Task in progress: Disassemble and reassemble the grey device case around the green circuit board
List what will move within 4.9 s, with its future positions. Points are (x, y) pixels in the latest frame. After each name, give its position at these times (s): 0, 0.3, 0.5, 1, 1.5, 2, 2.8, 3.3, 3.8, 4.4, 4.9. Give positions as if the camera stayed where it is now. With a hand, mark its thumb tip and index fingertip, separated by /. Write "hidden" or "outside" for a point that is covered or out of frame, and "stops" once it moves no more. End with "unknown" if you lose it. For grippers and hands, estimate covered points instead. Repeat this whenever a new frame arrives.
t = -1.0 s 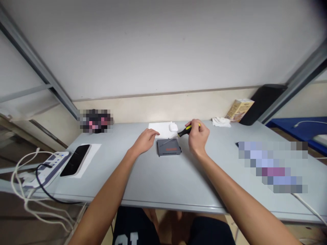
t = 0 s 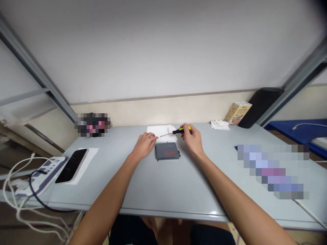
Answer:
black and yellow screwdriver: (179, 131) (183, 130) (183, 131) (186, 131) (172, 132) (180, 132) (181, 131) (186, 131) (186, 130) (187, 137) (186, 136)
left hand: (156, 140)/(160, 139) (157, 139)/(161, 139) (164, 139)/(167, 141) (163, 137)/(164, 139) (156, 135)/(157, 137) (155, 136)/(157, 138) (156, 136)/(158, 137) (165, 141)/(165, 138) (171, 161)/(172, 145) (159, 163)/(160, 144) (154, 148)/(148, 151)
right hand: (184, 122)/(180, 129) (191, 120)/(186, 128) (192, 120)/(186, 129) (195, 120)/(188, 128) (177, 126)/(174, 130) (186, 123)/(183, 130) (186, 124)/(184, 130) (190, 124)/(189, 130) (194, 122)/(191, 128) (193, 125)/(190, 132) (194, 125)/(190, 132)

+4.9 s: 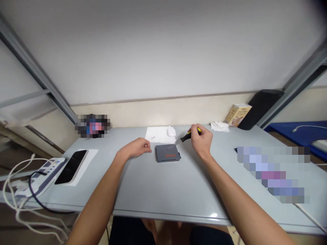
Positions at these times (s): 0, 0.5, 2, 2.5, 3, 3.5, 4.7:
black and yellow screwdriver: (185, 137) (186, 133) (192, 129) (181, 132) (177, 133) (178, 133) (187, 128)
left hand: (153, 150)/(148, 152) (153, 136)/(153, 139) (163, 157)/(166, 147) (166, 158)/(165, 144) (156, 147)/(158, 145) (157, 148)/(158, 146) (151, 136)/(152, 137)
right hand: (193, 127)/(189, 133) (195, 124)/(190, 130) (203, 116)/(198, 123) (189, 119)/(185, 125) (186, 121)/(182, 127) (186, 122)/(182, 127) (196, 119)/(191, 125)

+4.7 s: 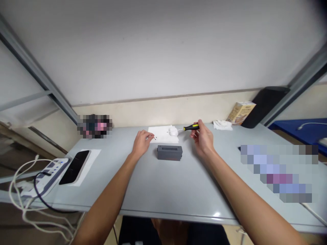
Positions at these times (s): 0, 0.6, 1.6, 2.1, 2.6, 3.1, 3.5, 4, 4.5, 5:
black and yellow screwdriver: (190, 128) (201, 136) (186, 148) (189, 147) (187, 149) (189, 150) (183, 146) (181, 150) (176, 148) (183, 144)
grey case cover with orange lettering: (170, 152) (170, 152) (173, 159) (173, 158) (171, 158) (173, 159) (177, 159) (178, 157) (179, 158) (179, 155)
left hand: (153, 135)/(154, 137) (162, 144)/(165, 139) (169, 149)/(173, 150) (165, 158)/(171, 150) (166, 160)/(171, 150) (168, 160)/(172, 151) (171, 151)/(173, 144) (161, 155)/(169, 148) (159, 153)/(167, 148) (153, 153)/(162, 147)
right hand: (198, 118)/(193, 125) (205, 116)/(202, 126) (190, 130)/(191, 138) (191, 131)/(191, 138) (188, 133)/(189, 140) (195, 135)/(195, 142) (193, 131)/(188, 141) (181, 136)/(181, 146) (180, 135)/(178, 144) (191, 130)/(189, 136)

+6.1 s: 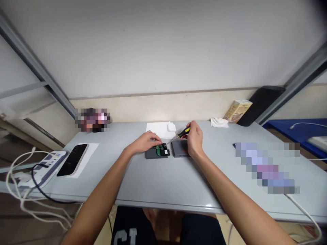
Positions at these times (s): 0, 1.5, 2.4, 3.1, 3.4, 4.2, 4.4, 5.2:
black and yellow screwdriver: (181, 134) (186, 134) (184, 133) (195, 130) (200, 130) (201, 135) (186, 140) (189, 131)
green circuit board: (161, 150) (161, 149) (157, 136) (168, 148) (168, 150) (161, 137) (157, 135) (172, 168)
left hand: (162, 142)/(161, 145) (167, 157)/(165, 146) (161, 136)/(160, 131) (172, 156)/(174, 140) (172, 157)/(175, 143) (165, 142)/(163, 128) (163, 139)/(159, 125) (180, 177)/(179, 161)
right hand: (192, 118)/(188, 127) (197, 118)/(191, 127) (194, 117)/(189, 126) (214, 115)/(204, 123) (224, 116)/(213, 124) (225, 123)/(211, 130) (199, 122)/(193, 130) (206, 119)/(198, 126)

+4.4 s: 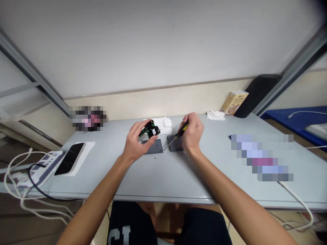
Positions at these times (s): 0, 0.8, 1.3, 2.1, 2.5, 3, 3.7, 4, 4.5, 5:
black and yellow screwdriver: (179, 133) (183, 125) (185, 124) (183, 124) (184, 123) (191, 112) (176, 132) stops
green circuit board: (150, 130) (167, 163) stops
left hand: (156, 134)/(151, 120) (175, 171)/(174, 155) (152, 145)/(157, 142) (161, 126)/(160, 129) (163, 126)/(162, 128) (147, 146)/(149, 139) (147, 138)/(150, 134) (161, 156)/(162, 154) (158, 152)/(160, 150) (159, 157)/(156, 157)
right hand: (191, 115)/(186, 123) (199, 112)/(192, 119) (200, 112)/(193, 119) (200, 113)/(192, 119) (200, 114)/(193, 119) (198, 108)/(195, 112) (177, 138)/(174, 133) (172, 141)/(169, 136) (171, 141)/(168, 136) (169, 140)/(167, 135)

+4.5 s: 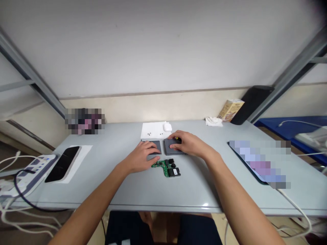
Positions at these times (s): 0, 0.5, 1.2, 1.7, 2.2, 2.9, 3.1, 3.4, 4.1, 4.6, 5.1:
black and yellow screwdriver: (177, 137) (177, 137) (177, 137) (177, 137) hidden hidden hidden hidden hidden hidden (195, 123)
green circuit board: (168, 167) (168, 167) (167, 167) (167, 167) (167, 167) (167, 167) (166, 168) (161, 147) (155, 148) stops
left hand: (160, 157)/(162, 155) (161, 162)/(158, 162) (151, 155)/(151, 144) (147, 155)/(147, 138) (145, 158)/(146, 133) (144, 157)/(146, 134) (144, 157)/(146, 135) (144, 157)/(146, 136) (144, 158)/(146, 136) (145, 158)/(147, 137) (146, 137)/(149, 137)
right hand: (172, 146)/(169, 141) (171, 145)/(168, 140) (173, 144)/(170, 139) (175, 144)/(172, 140) (175, 144)/(172, 140) (170, 187)/(167, 169) (172, 178)/(168, 170) (166, 153)/(163, 148) (159, 154)/(158, 149) (160, 156)/(156, 150) (195, 117)/(194, 116)

